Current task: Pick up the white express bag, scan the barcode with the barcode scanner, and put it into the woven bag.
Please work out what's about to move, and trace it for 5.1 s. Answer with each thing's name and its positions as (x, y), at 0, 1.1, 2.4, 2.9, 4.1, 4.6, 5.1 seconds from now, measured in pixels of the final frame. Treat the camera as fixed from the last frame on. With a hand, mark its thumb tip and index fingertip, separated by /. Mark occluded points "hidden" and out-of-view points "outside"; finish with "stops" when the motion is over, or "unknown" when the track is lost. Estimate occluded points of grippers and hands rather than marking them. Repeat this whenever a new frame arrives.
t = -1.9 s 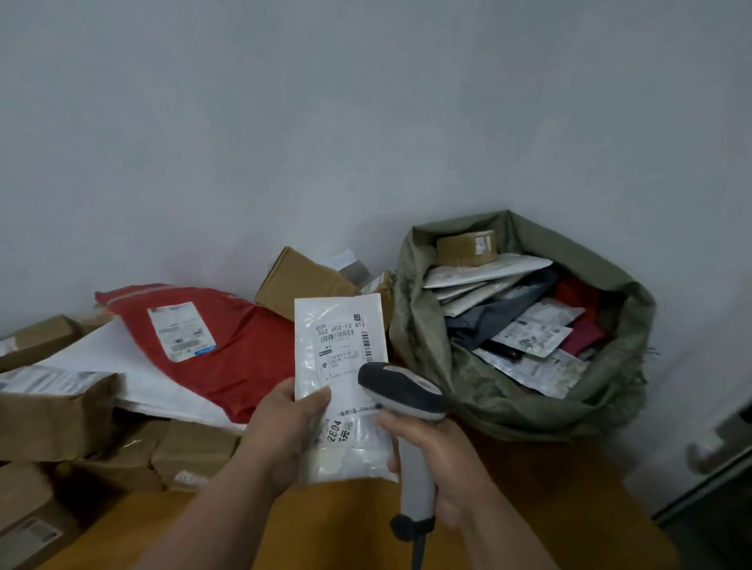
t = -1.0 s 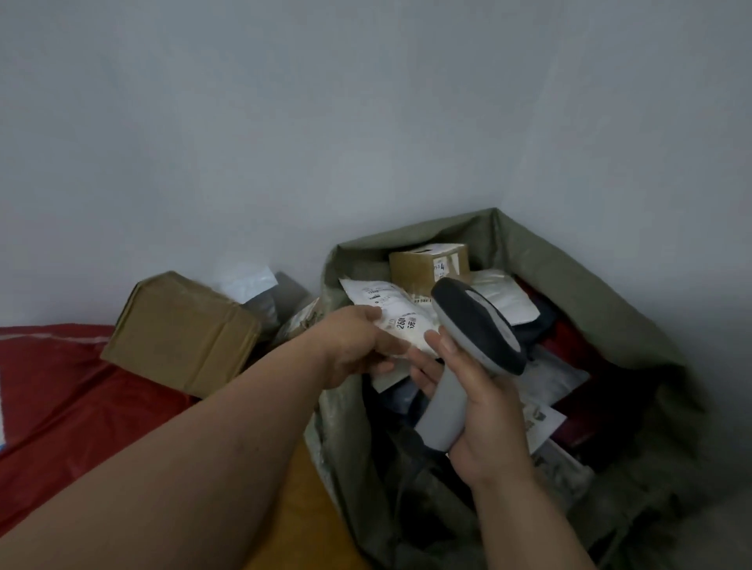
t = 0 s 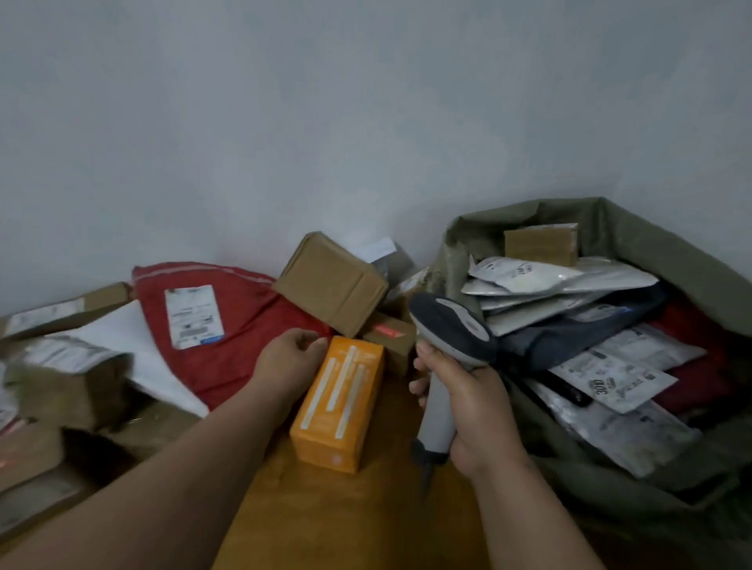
gray and black barcode scanner: (448, 358) outside outside outside outside (611, 370) (667, 289)
white express bag with blue-marked label: hidden outside outside outside (321, 404) (517, 283) (548, 268)
left hand: (323, 335)/(317, 335) outside outside outside (247, 449)/(264, 424) (505, 303)/(484, 263) (568, 265)/(564, 251)
right hand: (416, 345)/(417, 349) outside outside outside outside/(355, 563) (564, 351)/(574, 338) (637, 276)/(639, 268)

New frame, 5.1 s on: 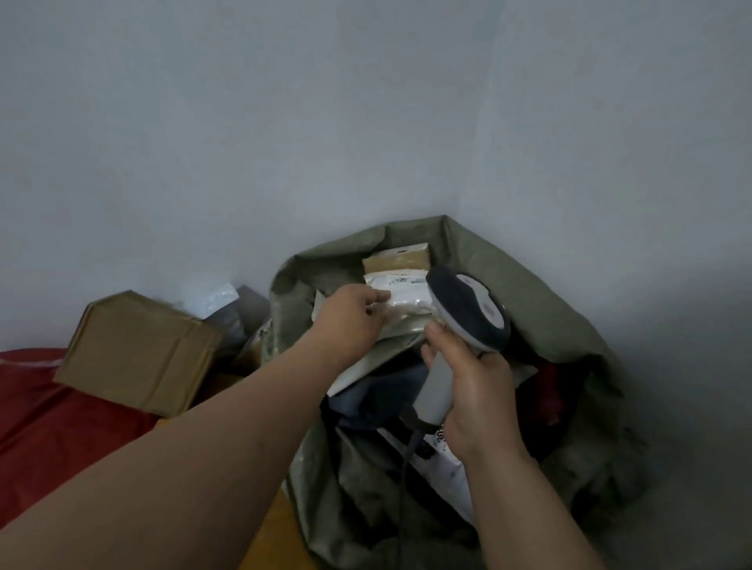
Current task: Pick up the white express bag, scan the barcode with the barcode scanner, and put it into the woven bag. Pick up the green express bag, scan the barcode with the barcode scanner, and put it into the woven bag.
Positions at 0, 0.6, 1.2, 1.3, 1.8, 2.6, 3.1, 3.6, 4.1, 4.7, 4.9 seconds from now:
gray and black barcode scanner: (459, 337) (331, 404) outside outside outside hidden outside hidden hidden hidden hidden
white express bag with blue-marked label: (399, 296) (431, 277) stops
left hand: (385, 308)/(386, 290) (231, 361)/(238, 346) outside outside outside outside outside unknown
right hand: (429, 327)/(435, 314) (292, 402)/(297, 401) outside outside outside unknown

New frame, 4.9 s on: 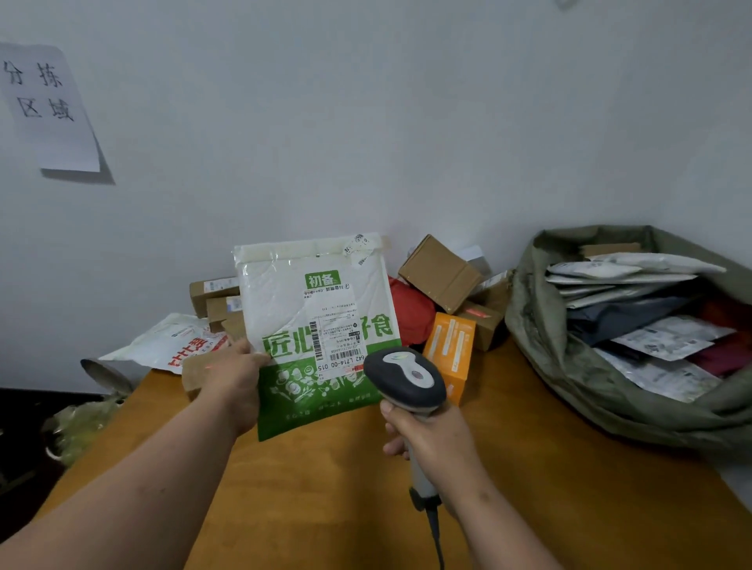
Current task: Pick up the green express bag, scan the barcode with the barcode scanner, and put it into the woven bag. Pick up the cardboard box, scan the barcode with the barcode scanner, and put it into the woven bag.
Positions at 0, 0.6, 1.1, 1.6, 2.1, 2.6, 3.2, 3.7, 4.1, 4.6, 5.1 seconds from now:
gray and black barcode scanner: (412, 409) (536, 346) (659, 262) (657, 265) (604, 266) (437, 321) (351, 316) (308, 300) (304, 297) (312, 293) (326, 305)
green and white express bag: (320, 335) (477, 301) (613, 248) (640, 247) (611, 254) stops
small cardboard box with white label: (280, 314) (280, 314) (280, 314) (280, 314) (280, 314) (280, 314) (280, 314) (278, 311) (278, 312) (287, 327) (294, 346)
left hand: (273, 360)/(283, 343) (439, 301)/(445, 292) (602, 250)/(579, 243) (606, 255)/(600, 254) (531, 237)/(533, 247) (339, 308)/(342, 316) (250, 315)/(251, 318) (251, 282)/(250, 289) (244, 285)/(251, 301) (272, 328)/(265, 336) (277, 363)/(280, 365)
right hand: (380, 405)/(383, 396) (508, 336)/(511, 332) (634, 250)/(654, 252) (639, 257)/(640, 258) (586, 260)/(584, 261) (415, 311)/(415, 318) (329, 312)/(331, 324) (292, 293)/(297, 294) (289, 291)/(293, 287) (289, 286)/(292, 288) (300, 299)/(303, 294)

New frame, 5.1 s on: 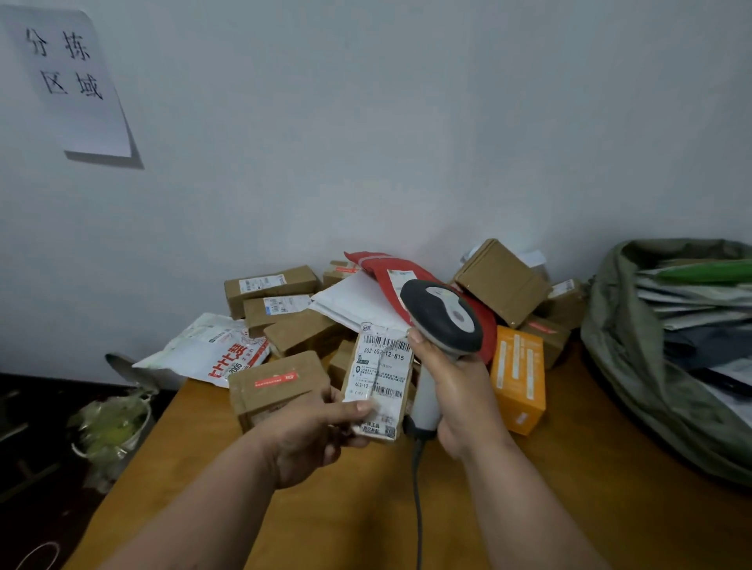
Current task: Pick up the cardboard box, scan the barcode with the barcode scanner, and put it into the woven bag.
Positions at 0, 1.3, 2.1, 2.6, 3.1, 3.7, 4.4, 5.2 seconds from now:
gray and black barcode scanner: (437, 346) (389, 368) (437, 372) (564, 381) outside outside outside (448, 349)
small cardboard box with white label: (377, 382) (305, 292) (340, 301) (488, 319) (672, 352) outside outside outside
left hand: (381, 419)/(360, 403) (309, 312)/(298, 304) (352, 324)/(340, 321) (519, 335)/(487, 334) (743, 365)/(665, 335) outside (664, 338)/(649, 324) (324, 334)/(322, 330)
right hand: (404, 336)/(407, 330) (354, 360)/(353, 372) (403, 365)/(404, 363) (535, 361)/(541, 349) outside outside outside (423, 337)/(423, 353)

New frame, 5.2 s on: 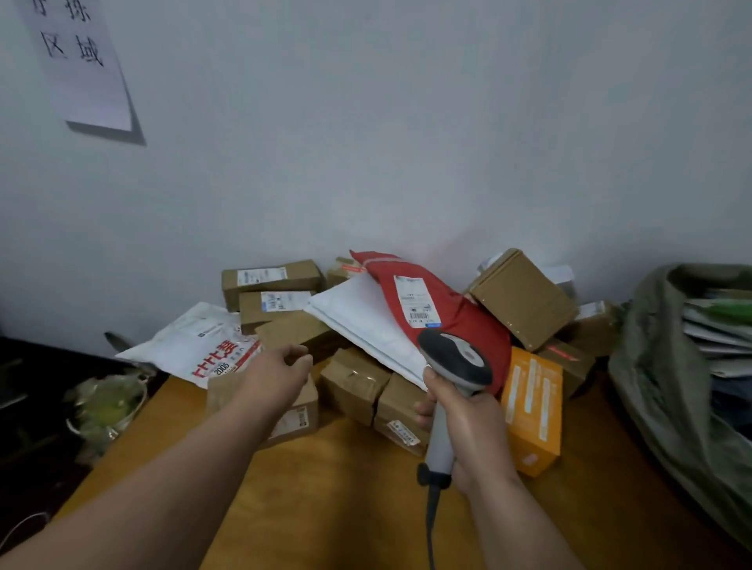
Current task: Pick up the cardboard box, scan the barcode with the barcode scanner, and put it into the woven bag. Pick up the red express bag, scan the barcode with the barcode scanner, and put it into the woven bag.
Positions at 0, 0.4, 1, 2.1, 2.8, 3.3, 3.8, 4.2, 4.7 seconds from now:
gray and black barcode scanner: (450, 388) (467, 356) (461, 348) (344, 418) (347, 426) (344, 426) (342, 409) stops
red express bag: (441, 315) (441, 315) (428, 313) (361, 369) stops
left hand: (308, 352)/(308, 345) (394, 308)/(384, 312) (396, 268)/(404, 262) (294, 347)/(306, 355) stops
right hand: (421, 371)/(420, 389) (443, 341)/(443, 356) (439, 334)/(442, 341) (315, 405)/(315, 420) (319, 408)/(318, 420) (315, 407)/(316, 422) (313, 389)/(313, 406) stops

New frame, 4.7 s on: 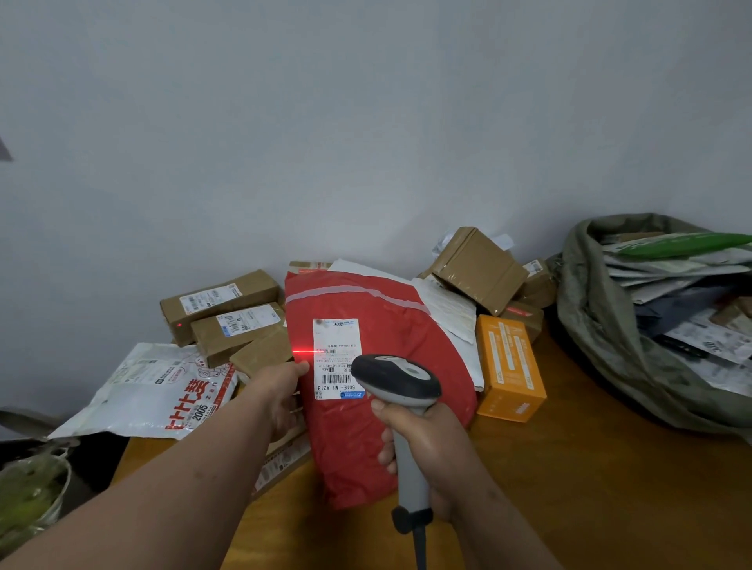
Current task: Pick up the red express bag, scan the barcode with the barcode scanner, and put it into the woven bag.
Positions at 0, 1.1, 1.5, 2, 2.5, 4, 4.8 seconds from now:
gray and black barcode scanner: (404, 415) outside outside outside outside outside (588, 350)
red express bag: (367, 374) (582, 325) (695, 221) (683, 272) (638, 291) (645, 296) (655, 280)
left hand: (309, 365)/(317, 371) (698, 240)/(706, 243) (725, 131)/(724, 131) (706, 212)/(659, 203) (689, 281)/(660, 249) (718, 277)/(705, 248) (429, 337)/(406, 324)
right hand: (368, 404)/(373, 427) (747, 369)/(735, 363) outside outside outside outside (562, 341)/(553, 353)

